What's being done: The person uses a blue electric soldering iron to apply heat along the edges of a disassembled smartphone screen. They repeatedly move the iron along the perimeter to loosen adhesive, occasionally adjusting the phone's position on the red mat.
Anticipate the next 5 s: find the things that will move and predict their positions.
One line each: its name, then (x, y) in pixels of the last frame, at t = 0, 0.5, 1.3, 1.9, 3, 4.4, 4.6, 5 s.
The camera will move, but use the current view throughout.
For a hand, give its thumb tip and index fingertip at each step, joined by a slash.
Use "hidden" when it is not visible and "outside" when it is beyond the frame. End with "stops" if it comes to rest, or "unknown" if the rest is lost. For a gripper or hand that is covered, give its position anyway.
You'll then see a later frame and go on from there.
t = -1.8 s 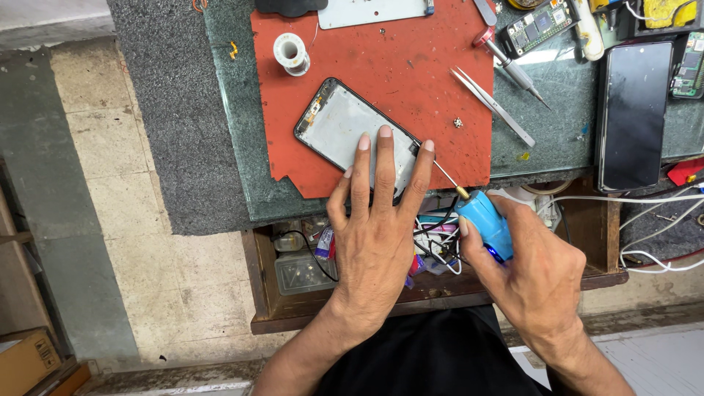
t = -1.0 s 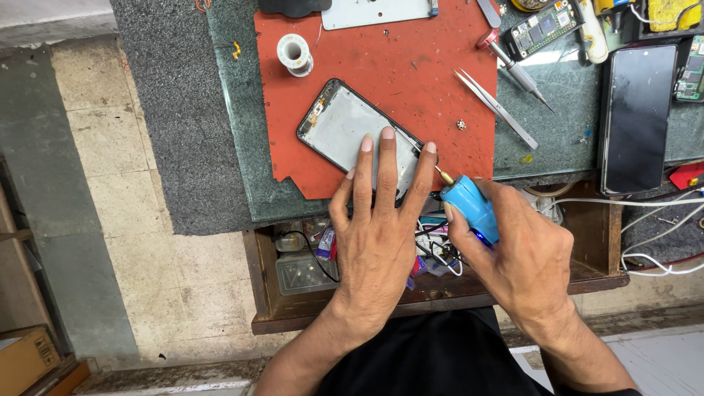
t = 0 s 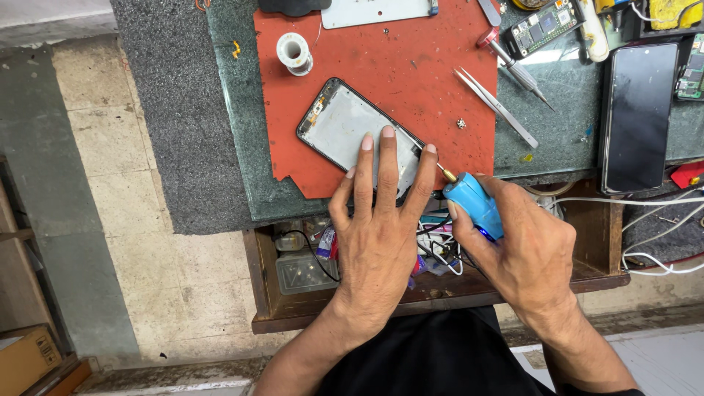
blue electric soldering tool: (475, 206) (475, 207) (481, 218) (477, 213) (494, 227) (483, 207) (481, 204) (493, 210)
left hand: (400, 199)/(429, 151) (401, 199)/(429, 151) (399, 199)/(429, 149) (401, 200)/(429, 150) (392, 201)/(435, 150) (395, 200)/(435, 151) (396, 200)/(436, 152) (414, 205)/(402, 156)
right hand: (451, 209)/(481, 180) (452, 211)/(482, 181) (456, 219)/(487, 189) (452, 215)/(484, 185) (469, 230)/(503, 199) (460, 212)/(491, 180) (458, 209)/(490, 179) (471, 211)/(494, 185)

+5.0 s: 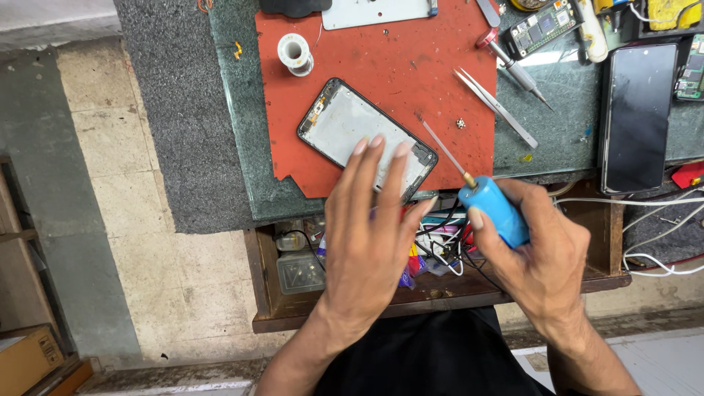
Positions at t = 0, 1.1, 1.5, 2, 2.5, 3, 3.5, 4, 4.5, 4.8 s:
blue electric soldering tool: (493, 210) (471, 250) (507, 231) (521, 236) (483, 208) (466, 184) (460, 179) stops
disassembled smartphone frame: (367, 140) (367, 140) (367, 140) (372, 153) (367, 162) (357, 161) stops
left hand: (414, 204)/(402, 154) (119, 218)/(140, 228) (215, 189)/(175, 160) (398, 203)/(417, 119) (428, 168)/(362, 112) (407, 167)/(394, 115) (402, 166)/(399, 115) stops
right hand: (471, 211)/(494, 184) (453, 254)/(472, 228) (496, 229)/(514, 208) (511, 232)/(525, 211) (458, 205)/(489, 184) (441, 186)/(472, 166) (435, 185)/(462, 162) (444, 181)/(475, 158) stops

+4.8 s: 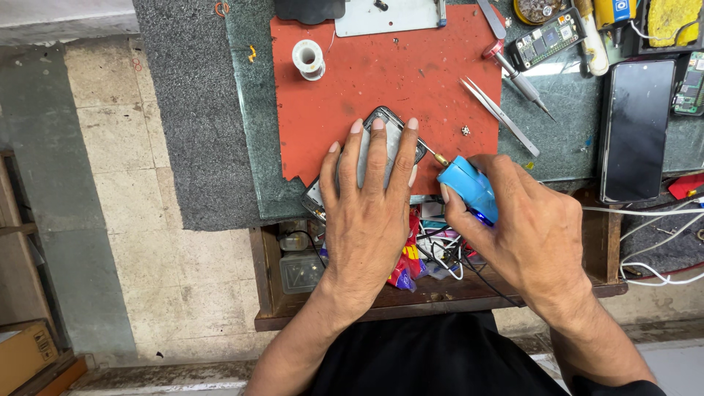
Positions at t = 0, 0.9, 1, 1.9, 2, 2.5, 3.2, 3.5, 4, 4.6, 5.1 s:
blue electric soldering tool: (470, 188) (468, 200) (469, 200) (488, 220) (490, 222) (495, 227) (484, 206) (480, 201) (473, 189) stops
left hand: (408, 174)/(411, 125) (404, 176)/(412, 127) (399, 178)/(413, 128) (392, 191)/(440, 146) (391, 191)/(440, 146) (390, 191)/(442, 145) (398, 189)/(441, 144) (402, 190)/(440, 144) (406, 192)/(438, 144) (408, 194)/(436, 144) (402, 194)/(435, 144)
right hand: (448, 192)/(478, 166) (445, 202)/(478, 185) (446, 203)/(479, 186) (462, 220)/(494, 199) (464, 222)/(496, 200) (468, 227)/(500, 204) (459, 207)/(489, 185) (456, 203)/(486, 180) (447, 194)/(480, 172) stops

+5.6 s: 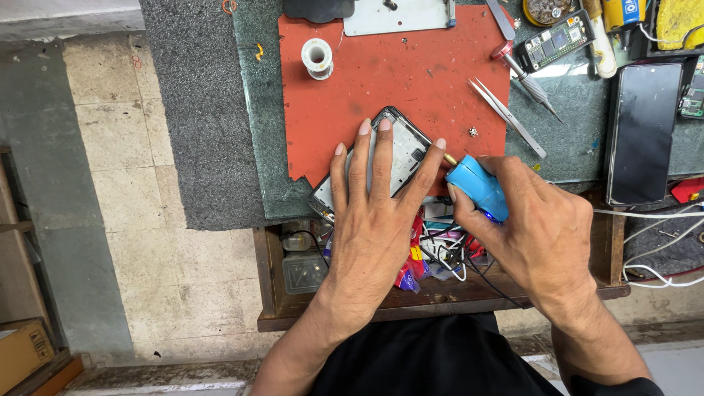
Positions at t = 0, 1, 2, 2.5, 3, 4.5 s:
blue electric soldering tool: (479, 188) (470, 189) (464, 243) (420, 273) (466, 260) (500, 228)
left hand: (407, 193)/(441, 143) (413, 188)/(383, 140) (388, 204)/(381, 181) (332, 219)/(330, 217) (60, 240)/(65, 251) (414, 203)/(452, 161)
right hand: (454, 192)/(486, 171) (443, 194)/(477, 174) (446, 248)/(462, 215) (400, 288)/(417, 247) (449, 270)/(464, 242) (472, 228)/(503, 204)

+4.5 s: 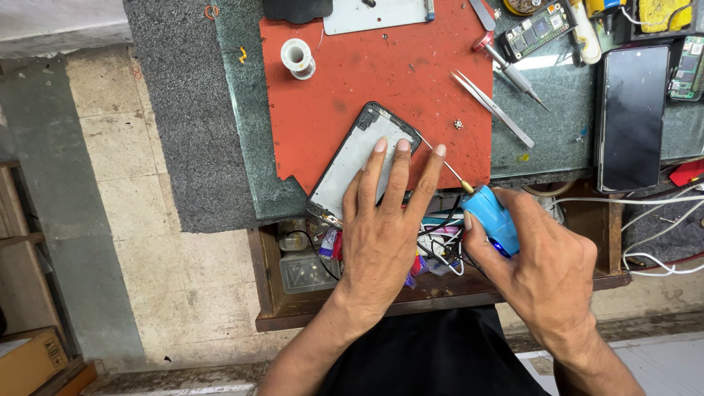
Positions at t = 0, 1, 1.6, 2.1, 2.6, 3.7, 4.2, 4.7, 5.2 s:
blue electric soldering tool: (492, 219) (490, 211) (483, 204) (478, 199) (498, 205) (487, 247) (434, 267) (431, 195) (419, 177)
left hand: (406, 198)/(440, 153) (406, 197)/(441, 153) (410, 198)/(440, 154) (402, 200)/(440, 155) (387, 189)/(374, 139) (344, 200)/(328, 171) (265, 215)/(268, 215) (251, 188)/(227, 164) (371, 169)/(338, 125)
right hand: (465, 220)/(494, 195) (466, 212)/(495, 188) (458, 205)/(486, 182) (453, 201)/(482, 178) (475, 201)/(500, 181) (462, 250)/(482, 221) (420, 278)/(435, 242) (409, 200)/(429, 168) (398, 187)/(418, 154)

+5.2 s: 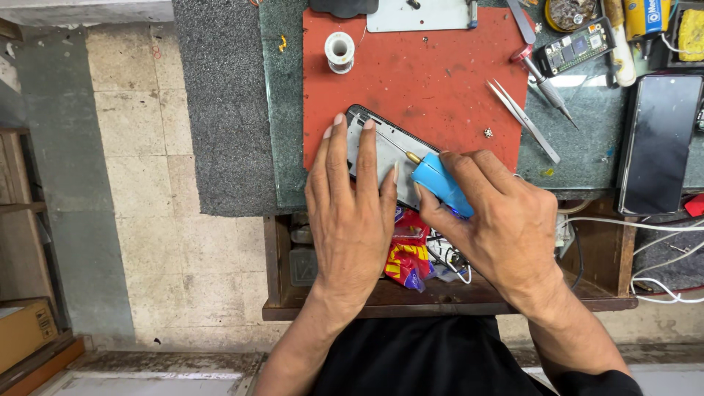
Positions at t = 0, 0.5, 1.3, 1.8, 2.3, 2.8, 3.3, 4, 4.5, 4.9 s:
blue electric soldering tool: (443, 184) (445, 182) (467, 194) (480, 201) (496, 208) (501, 212) (501, 217) (503, 221) (511, 234) (508, 227)
left hand: (395, 171)/(369, 124) (395, 172)/(381, 122) (392, 175)/(390, 125) (373, 179)/(403, 127) (401, 186)/(408, 145) (444, 207)/(445, 157) (428, 211)/(448, 163) (428, 207)/(448, 163) stops
right hand: (421, 192)/(445, 161) (423, 189)/(451, 159) (443, 197)/(471, 174) (455, 205)/(482, 182) (473, 211)/(496, 187) (479, 215)/(503, 190) (477, 219)/(500, 194) (479, 222)/(504, 200) (486, 234)/(512, 214) (484, 228)/(508, 204)

